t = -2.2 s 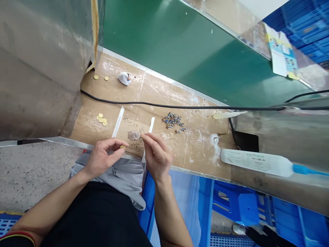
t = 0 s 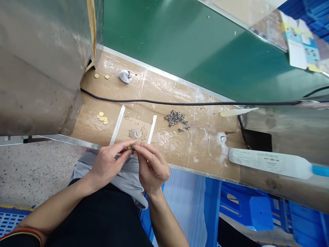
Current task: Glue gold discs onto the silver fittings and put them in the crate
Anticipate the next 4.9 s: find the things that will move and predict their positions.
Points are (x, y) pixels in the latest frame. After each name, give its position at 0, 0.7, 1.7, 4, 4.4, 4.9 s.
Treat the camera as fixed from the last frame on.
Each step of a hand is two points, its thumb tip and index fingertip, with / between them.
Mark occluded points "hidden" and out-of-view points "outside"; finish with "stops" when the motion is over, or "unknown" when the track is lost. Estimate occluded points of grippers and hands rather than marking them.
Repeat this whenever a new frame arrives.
silver fitting: (133, 149) (132, 152) (135, 158) hidden hidden hidden
left hand: (130, 150)/(137, 142) (128, 152)/(137, 147) (129, 154)/(138, 142) (150, 165)/(144, 146) (148, 161)/(141, 144) (105, 117)/(100, 106)
right hand: (138, 151)/(135, 146) (137, 157)/(134, 154) (137, 152)/(135, 151) (208, 160)/(205, 159) (196, 159)/(197, 161) (215, 152)/(209, 148)

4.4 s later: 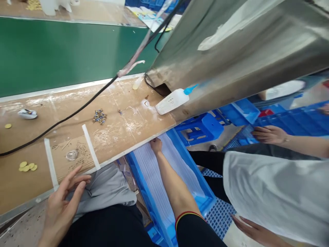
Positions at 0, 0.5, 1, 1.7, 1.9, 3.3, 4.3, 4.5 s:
gold disc: (26, 168) (26, 168) (26, 168) (28, 177) (41, 179) (51, 179) stops
silver fitting: (120, 111) (120, 111) (120, 116) (82, 157) (76, 158) (73, 160) (72, 158) (75, 156)
left hand: (85, 180)/(80, 166) (21, 175)/(13, 167) (17, 184)/(19, 173) (26, 179)/(29, 178) (40, 181)/(40, 181) (50, 181)/(53, 175) (51, 182)/(55, 174) (52, 182)/(56, 174)
right hand: (149, 133)/(151, 134) (134, 129)/(133, 127) (120, 115)/(121, 115) (84, 156)/(83, 155) (80, 159)/(76, 158) (77, 160)/(72, 159) (77, 158)/(71, 158) (79, 157)/(74, 156)

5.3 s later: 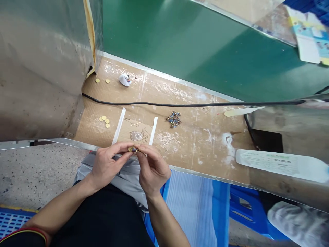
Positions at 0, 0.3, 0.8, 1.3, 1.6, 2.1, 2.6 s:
gold disc: (131, 148) (130, 149) (132, 151) (133, 153) (132, 154) (133, 151) (134, 158)
silver fitting: (135, 150) (134, 149) (134, 151) (134, 156) (132, 158) (134, 158) (134, 162)
left hand: (132, 152)/(136, 145) (132, 152)/(136, 145) (130, 153)/(136, 147) (128, 154)/(135, 149) (128, 153)/(135, 150) (128, 153)/(136, 144) (128, 156)/(146, 146)
right hand: (138, 152)/(138, 149) (137, 152)/(138, 149) (137, 153)/(137, 151) (137, 157)/(136, 156) (134, 159)/(135, 158) (139, 154)/(137, 150) (137, 155)/(136, 154)

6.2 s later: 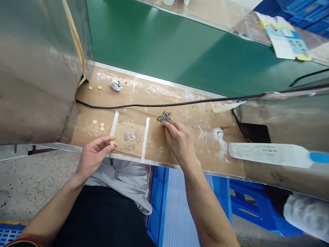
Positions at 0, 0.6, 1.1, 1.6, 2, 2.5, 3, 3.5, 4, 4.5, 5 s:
gold disc: (113, 142) (116, 141) (116, 141) (115, 141) (116, 142) (116, 141) (116, 142) (116, 141) (116, 142) (123, 147) (123, 149)
silver fitting: (163, 123) (146, 140) (136, 137) (134, 137) (135, 137) (137, 136) (135, 136) (135, 137) (138, 136) (129, 149) (128, 151)
left hand: (116, 145)/(115, 138) (118, 142)/(120, 137) (119, 143)/(121, 138) (119, 144)/(121, 138) (119, 144)/(122, 139) (118, 144)/(122, 139) (118, 144)/(122, 139) (119, 144)/(122, 139) (120, 145)/(122, 139) (126, 151)/(129, 143) (126, 153)/(130, 147)
right hand: (166, 128)/(160, 125) (148, 140)/(149, 138) (140, 140)/(136, 137) (140, 140)/(133, 137) (140, 140)/(135, 136) (141, 139)/(136, 135) (141, 140)/(134, 136) (140, 139)/(134, 137) (143, 138)/(138, 134) (134, 151)/(131, 148) (133, 152)/(130, 149)

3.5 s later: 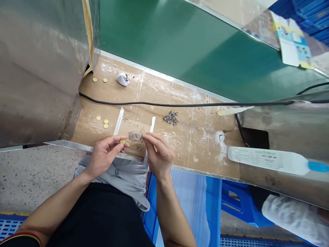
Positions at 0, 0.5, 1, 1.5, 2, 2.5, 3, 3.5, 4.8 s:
gold disc: (122, 141) (123, 142) (130, 148) (131, 150) (131, 150) (131, 151) (131, 154) (134, 157) (137, 157)
silver fitting: (141, 137) (145, 135) (137, 150) (135, 152) (135, 151) (134, 153) (133, 155) (134, 160) (137, 163)
left hand: (124, 144)/(127, 138) (125, 144)/(127, 138) (132, 151)/(135, 143) (133, 154)/(137, 148) (131, 153)/(137, 146) (130, 154)/(136, 147) (129, 156)/(137, 150) (129, 159)/(138, 156) (132, 157)/(139, 155)
right hand: (147, 139)/(141, 136) (149, 138)/(146, 134) (140, 152)/(140, 149) (139, 153)/(138, 151) (139, 153)/(137, 150) (139, 154)/(137, 151) (139, 158)/(135, 156) (141, 164)/(137, 162) (142, 159)/(143, 157)

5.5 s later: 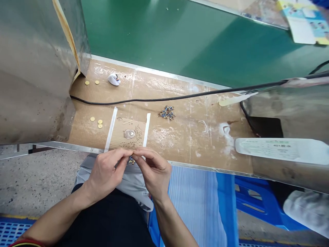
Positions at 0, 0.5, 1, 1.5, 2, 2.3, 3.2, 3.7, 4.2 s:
gold disc: (93, 119) (93, 119) (93, 119) (93, 119) (93, 119) (93, 119) (95, 121) (113, 143) (115, 139)
silver fitting: hidden hidden hidden hidden hidden hidden (173, 126) (163, 130) (152, 130)
left hand: (126, 156)/(134, 156) (139, 155)/(137, 145) (147, 165)/(140, 148) (143, 160)/(137, 147) (91, 126)/(92, 122) (94, 120)/(96, 115) (93, 123)/(95, 122) (116, 144)/(117, 139) (115, 139)/(119, 135)
right hand: (134, 155)/(134, 155) (141, 160)/(138, 157) (220, 170)/(214, 169) (201, 157)/(203, 159) (217, 166)/(204, 163) (244, 181)/(230, 178) (174, 127)/(172, 128) (166, 132)/(163, 130) (156, 134)/(151, 130)

